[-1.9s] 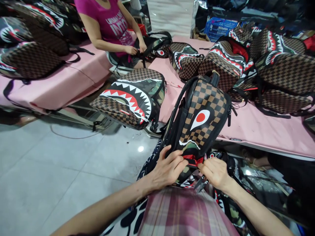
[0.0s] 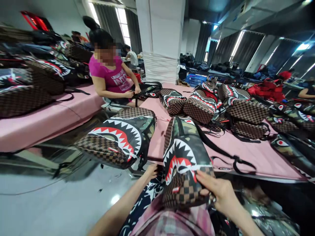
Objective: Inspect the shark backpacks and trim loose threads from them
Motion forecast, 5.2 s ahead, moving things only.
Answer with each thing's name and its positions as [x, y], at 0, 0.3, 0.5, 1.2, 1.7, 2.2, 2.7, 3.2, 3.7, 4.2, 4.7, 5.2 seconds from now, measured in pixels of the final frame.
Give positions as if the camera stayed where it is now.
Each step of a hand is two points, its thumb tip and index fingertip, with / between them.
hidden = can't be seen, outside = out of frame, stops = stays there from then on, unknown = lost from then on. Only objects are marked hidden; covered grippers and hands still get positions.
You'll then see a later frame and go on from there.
checkered camo shark backpack: [186, 163] [181, 169] [176, 177] [177, 179] [181, 175] [180, 172] [178, 160] [177, 166] [178, 167] [176, 165] stops
black thread snips: [212, 199] [210, 218] [211, 204] [189, 167] [188, 164] [197, 173] [198, 190] [200, 209] [202, 209] [184, 179] [178, 164] [173, 164]
left hand: [160, 161]/[162, 162] [162, 154]/[165, 152] [172, 148]/[174, 145] [184, 158]/[194, 138] [184, 156]/[194, 137] [185, 156]/[189, 146] [174, 187]/[179, 186] [179, 205]/[183, 203] [180, 208]/[187, 206] [164, 170]/[166, 163] [162, 166]/[165, 166] [160, 162]/[163, 168]
right hand: [212, 189]/[204, 176] [200, 210]/[190, 203] [196, 193]/[186, 185] [187, 167]/[185, 165] [192, 168]/[187, 167] [189, 172]/[188, 169] [194, 185]/[188, 189] [198, 195]/[193, 199] [207, 196]/[196, 199] [194, 172]/[185, 172] [182, 166]/[181, 160] [177, 164]/[175, 163]

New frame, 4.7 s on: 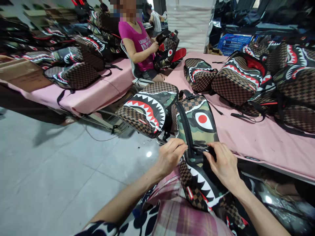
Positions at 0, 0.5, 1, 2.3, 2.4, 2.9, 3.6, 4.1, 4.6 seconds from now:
black thread snips: [203, 149] [197, 148] [197, 149] [198, 150] [198, 150] [198, 149] stops
left hand: [185, 148]/[187, 147] [184, 144]/[186, 149] [186, 146]/[188, 143] [190, 142]/[193, 138] stops
right hand: [207, 152]/[207, 145] [201, 149]/[199, 147] [203, 151]/[201, 147] [203, 152]/[202, 149] [203, 152]/[201, 149] [202, 152]/[199, 150] [203, 148]/[201, 147] [202, 147]/[200, 148] [201, 148]/[199, 150]

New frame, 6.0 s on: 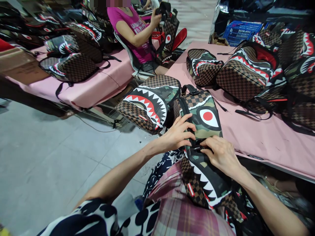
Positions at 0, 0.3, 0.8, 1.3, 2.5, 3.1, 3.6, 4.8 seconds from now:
left hand: [191, 143]/[194, 140] [190, 143]/[194, 140] [191, 142]/[193, 140] [191, 142]/[193, 140] [191, 141]/[194, 139] [191, 141]/[193, 139] [191, 141]/[193, 140] [191, 148]/[188, 153]
right hand: [203, 147]/[203, 148] [203, 147]/[202, 148] [200, 150]/[201, 150] [204, 147]/[203, 147] [203, 146]/[202, 146] [203, 146]/[202, 145] [201, 145]/[201, 144] [206, 144]/[205, 139]

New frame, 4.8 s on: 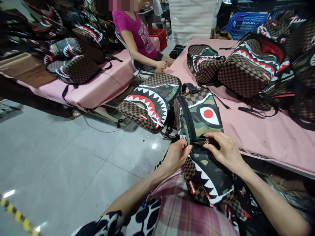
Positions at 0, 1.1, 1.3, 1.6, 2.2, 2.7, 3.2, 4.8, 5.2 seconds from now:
checkered camo shark backpack: [204, 147] [204, 147] [204, 147] [204, 148] [204, 148] [205, 148] [205, 149] hidden [168, 104]
black thread snips: [201, 141] [204, 151] [204, 151] [204, 152] [203, 154] [205, 152] [219, 138] hidden [222, 107]
pen with red ends: hidden hidden hidden hidden hidden hidden hidden [196, 87] [201, 91]
left hand: [191, 147]/[188, 152] [194, 147]/[193, 153] stops
right hand: [206, 143]/[204, 137] [211, 150]/[207, 145] [211, 152]/[206, 145] [212, 152]/[207, 147] [211, 151]/[207, 147] [210, 151]/[209, 147] [222, 144]/[220, 138] [197, 85]/[196, 86] [199, 89]/[200, 93]

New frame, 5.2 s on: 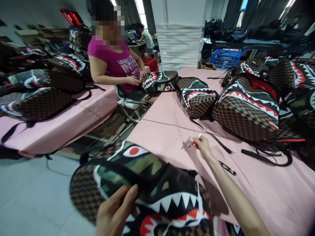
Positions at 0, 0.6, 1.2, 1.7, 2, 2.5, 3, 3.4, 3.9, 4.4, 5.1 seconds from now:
checkered camo shark backpack: [143, 193] outside outside outside outside outside outside outside outside outside outside
pen with red ends: [195, 140] outside outside outside outside outside outside outside outside outside outside
left hand: [137, 188]/[131, 210] outside outside outside outside outside outside outside outside outside outside
right hand: [192, 137]/[194, 141] outside outside outside outside outside outside outside outside outside outside

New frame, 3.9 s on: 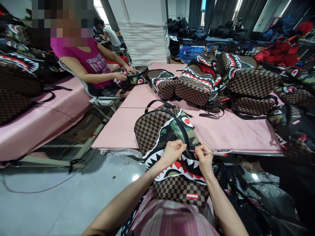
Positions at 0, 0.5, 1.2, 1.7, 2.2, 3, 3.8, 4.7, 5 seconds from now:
checkered camo shark backpack: [172, 154] [172, 154] [172, 153] [172, 152] [172, 151] [137, 157] [115, 167] [117, 175] [116, 175]
pen with red ends: [211, 153] [211, 153] [211, 153] [211, 164] [213, 155] [162, 145] [156, 176] [157, 185] [156, 184]
left hand: [187, 145]/[182, 153] [187, 145]/[182, 153] [187, 145]/[182, 153] [180, 156]/[176, 165] [189, 134]/[188, 129] [131, 151]/[130, 148] [118, 186]/[116, 183] [120, 195]/[119, 196] [119, 194]/[119, 196]
right hand: [196, 147]/[197, 154] [196, 147]/[197, 154] [195, 147]/[196, 154] [194, 152]/[196, 158] [201, 146]/[201, 150] [148, 144]/[150, 149] [140, 173]/[141, 180] [140, 184]/[143, 191] [141, 183]/[143, 190]

